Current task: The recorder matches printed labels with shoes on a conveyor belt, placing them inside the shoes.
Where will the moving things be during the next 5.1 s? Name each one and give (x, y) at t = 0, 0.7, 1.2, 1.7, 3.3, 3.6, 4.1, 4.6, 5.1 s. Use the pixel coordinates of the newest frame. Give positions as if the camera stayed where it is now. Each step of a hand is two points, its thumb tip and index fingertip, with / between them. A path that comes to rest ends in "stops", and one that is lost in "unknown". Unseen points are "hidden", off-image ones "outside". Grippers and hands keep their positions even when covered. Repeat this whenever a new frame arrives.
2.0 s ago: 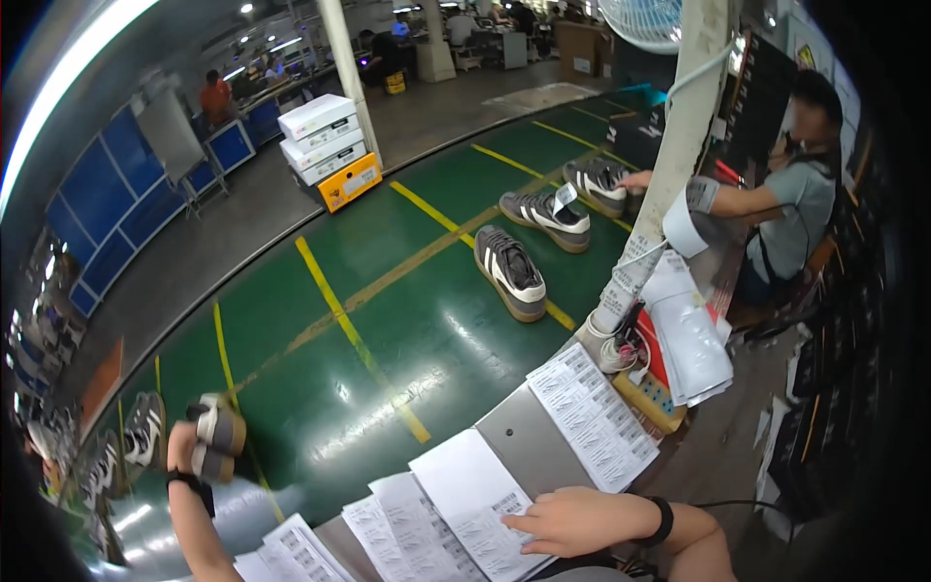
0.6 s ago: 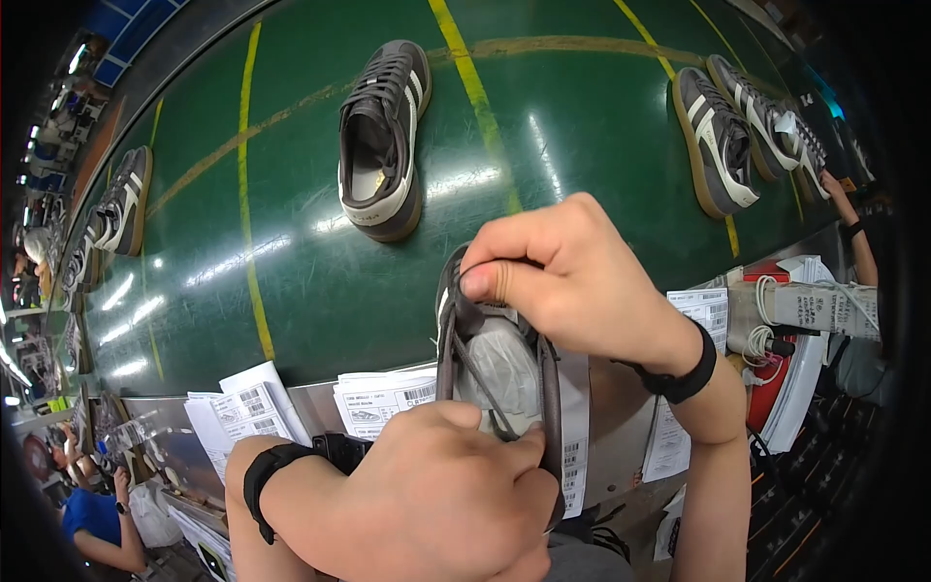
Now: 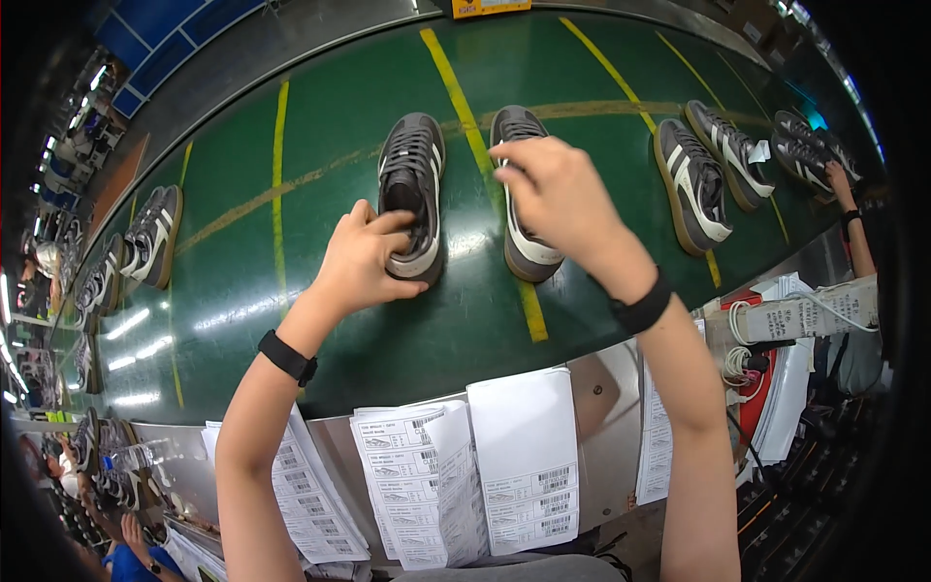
grey sneaker with white stripes: (412, 196) (460, 418) (525, 222) stops
grey sneaker with white stripes: (157, 236) (157, 236) (157, 236) (157, 236) (157, 236) (157, 236) (157, 236) (157, 236) (176, 223)
small white barcode label: hidden hidden hidden hidden (843, 453) (605, 152) (614, 161) stops
stack of barcode label sheets: (422, 483) (422, 483) (422, 483) (413, 489) (419, 492) (408, 487) (395, 487) stops
left hand: (415, 282)/(405, 248) (465, 536)/(457, 490) (422, 522)/(379, 453) (410, 502)/(362, 465) (405, 487)/(390, 445) (394, 489)/(352, 445) (372, 479)/(341, 417) (192, 268)/(156, 235) (188, 267)/(164, 257)
right hand: (507, 176)/(502, 156) (452, 316)/(454, 322) (487, 451)/(480, 429) (459, 518)/(455, 489) (824, 335)/(829, 312) (606, 140)/(629, 131) (521, 272)/(535, 232) (516, 386)/(512, 355) (431, 519)/(407, 490)

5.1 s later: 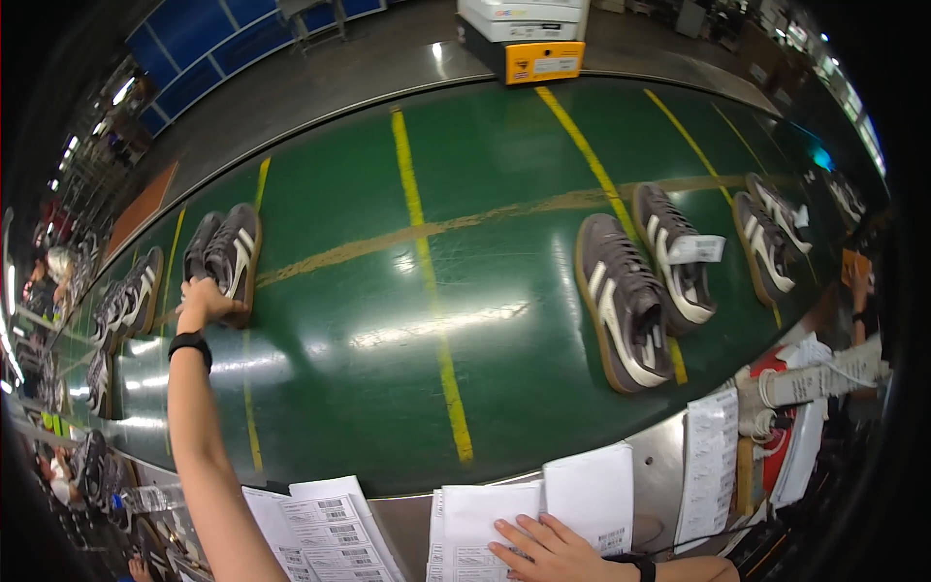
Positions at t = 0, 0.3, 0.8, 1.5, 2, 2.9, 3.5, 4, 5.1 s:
grey sneaker with white stripes: (236, 262) (313, 292) (524, 334) (567, 470) (625, 298) stops
grey sneaker with white stripes: (202, 250) (261, 297) (404, 333) (404, 333) (427, 341) (509, 373) stops
stack of barcode label sheets: (337, 534) (337, 534) (337, 534) (337, 534) (337, 534) (337, 534) (346, 573) outside outside
left hand: (238, 310)/(208, 293) (320, 318)/(313, 313) (494, 405)/(480, 381) (602, 570)/(585, 557) (472, 422)/(440, 403) (345, 569)/(309, 549) outside/(307, 570) outside outside
right hand: (516, 571)/(499, 547) (499, 566)/(481, 537) (601, 505)/(594, 481) (565, 426)/(561, 424) (484, 351)/(478, 321) (589, 433)/(594, 437) (432, 557)/(430, 535) outside outside

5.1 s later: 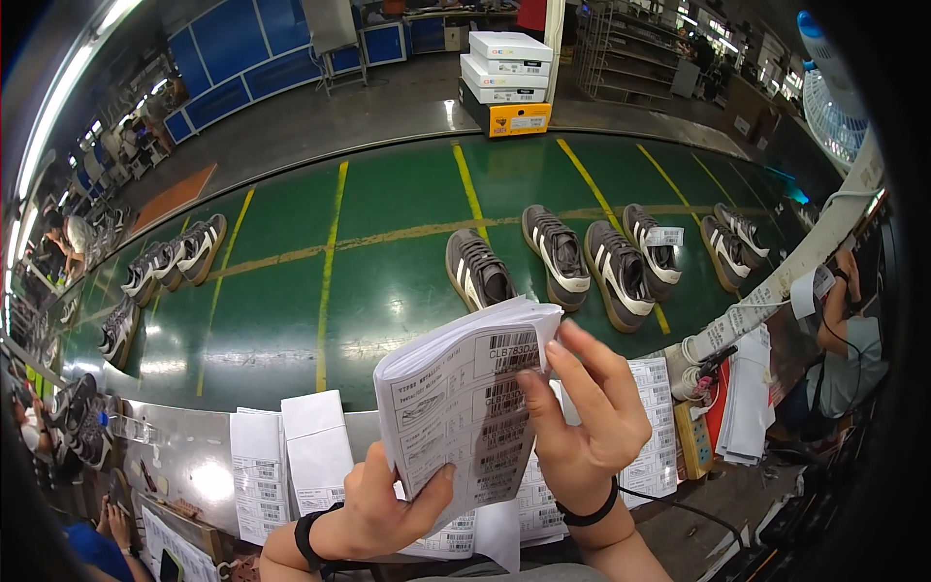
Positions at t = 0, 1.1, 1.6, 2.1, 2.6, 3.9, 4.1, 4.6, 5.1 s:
small white barcode label: hidden (601, 234) (570, 237) (589, 230) stops
stack of barcode label sheets: (451, 538) (451, 538) (451, 538) (451, 538) (392, 469) (395, 490) stops
stack of barcode label sheets: (463, 415) (306, 477) (306, 479) (305, 485) (295, 467) stops
left hand: (452, 472)/(414, 443) (289, 479)/(284, 457) (310, 444)/(281, 392) (333, 443)/(318, 405) (378, 479)/(372, 433) (380, 503)/(342, 456) (376, 502)/(367, 472) (359, 501)/(338, 462) (378, 491)/(342, 447)
right hand: (534, 372)/(554, 338) (592, 235)/(612, 225) (570, 244)/(584, 230) (537, 341)/(545, 326) (432, 549)/(424, 503) (481, 491)/(492, 457) (463, 499)/(469, 468) (422, 533)/(409, 490) (409, 537)/(396, 497)

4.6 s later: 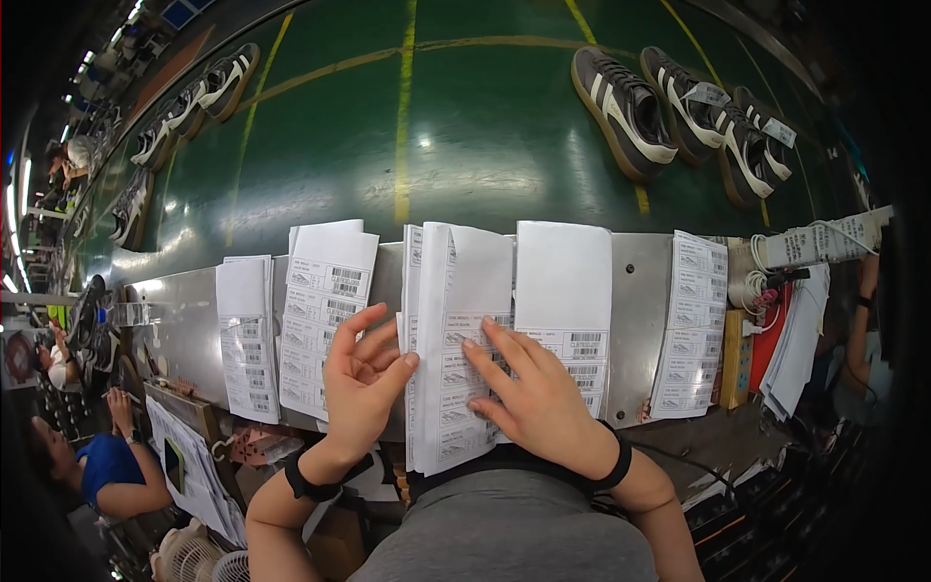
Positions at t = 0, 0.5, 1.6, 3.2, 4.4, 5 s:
grey sneaker with white stripes: (230, 81) (230, 81) (230, 81) (302, 73) (469, 206) (527, 85)
grey sneaker with white stripes: hidden hidden (182, 78) (256, 87) (388, 92) (408, 160)
stack of barcode label sheets: (463, 346) (453, 347) (443, 350) stops
left hand: (410, 361)/(385, 308) (433, 348)/(388, 289) (396, 349)/(361, 299) (313, 103)/(303, 105) (488, 286)/(476, 251) (430, 208)/(399, 191)
right hand: (479, 405)/(474, 347) (460, 408)/(452, 356) (533, 352)/(548, 310) (427, 397)/(442, 373) (480, 143)/(474, 139) (412, 129)/(411, 97)

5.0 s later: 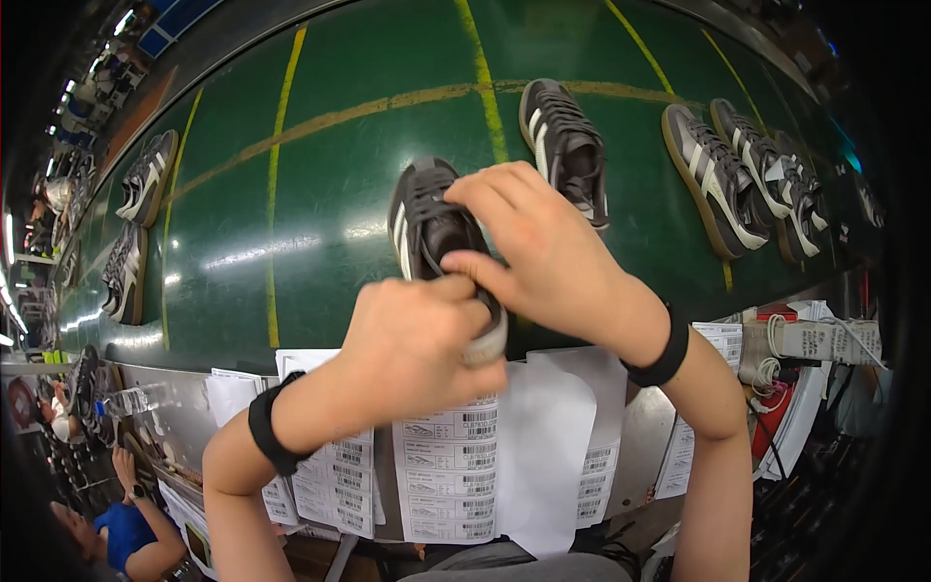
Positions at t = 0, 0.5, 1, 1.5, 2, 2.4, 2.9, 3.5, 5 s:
grey sneaker with white stripes: (441, 247) (490, 354) (620, 164) stops
small white barcode label: hidden hidden hidden hidden hidden hidden outside (710, 306) (734, 170)
stack of barcode label sheets: (335, 458) (335, 458) (335, 458) (330, 459) (331, 556) (355, 559) (337, 388) (355, 401) (337, 421)
left hand: (494, 357)/(455, 337) (509, 492)/(480, 469) (336, 453)/(306, 408) (317, 475)/(299, 443) (339, 562)/(326, 518) (366, 561)/(353, 516) (313, 477)/(303, 431) (325, 459)/(306, 427) unknown
right hand: (469, 257)/(467, 211) (492, 277)/(489, 277) (626, 224)/(626, 215) (458, 475)/(460, 447) (409, 509)/(411, 475) (449, 522)/(472, 516) (590, 570)/(610, 569) (731, 307)/(755, 291) (659, 347)/(685, 303)

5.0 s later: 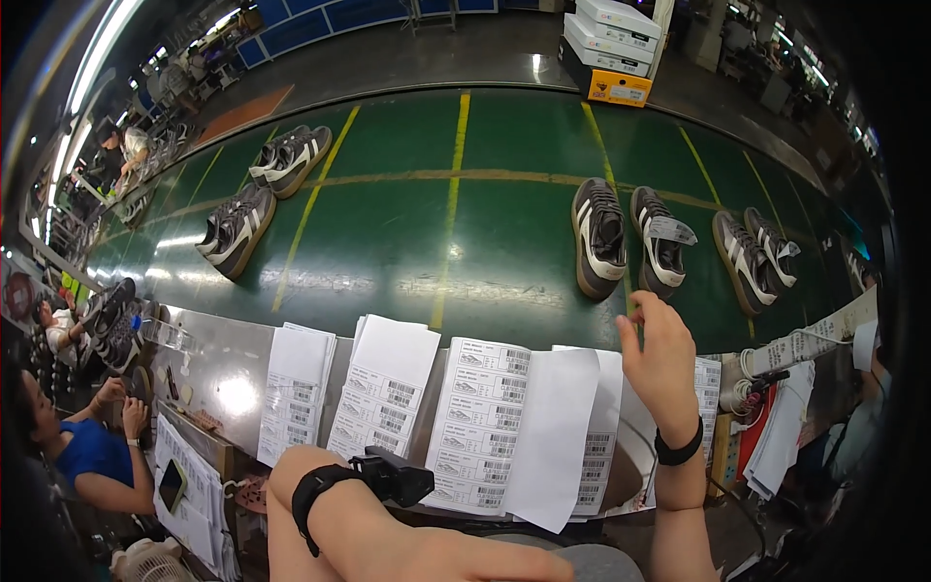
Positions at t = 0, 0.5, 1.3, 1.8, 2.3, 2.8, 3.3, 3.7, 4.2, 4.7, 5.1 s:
grey sneaker with white stripes: (240, 230) (240, 230) (240, 230) (235, 247) (300, 224) (522, 239) (550, 235) (559, 225) (567, 267) (584, 313) (605, 310)
grey sneaker with white stripes: (218, 226) (218, 226) (219, 234) (219, 235) (277, 207) (481, 199) (507, 213) stops
left hand: outside (524, 425)/(559, 391) (207, 245)/(201, 225) (231, 272)/(226, 262) (263, 224)/(258, 217) (478, 251)/(465, 233) (526, 294)/(519, 271) (557, 298)/(550, 282) (600, 342)/(592, 331) (627, 400)/(600, 379) (627, 385)/(620, 363)
right hand: (618, 327)/(633, 296) (540, 452)/(542, 438) (462, 471)/(461, 435) (457, 475)/(459, 449) (502, 471)/(508, 428) (525, 469)/(543, 438) (587, 279)/(583, 266) (570, 247)/(574, 220) (601, 277)/(595, 248) (602, 298)/(595, 292) (604, 292)/(604, 288)

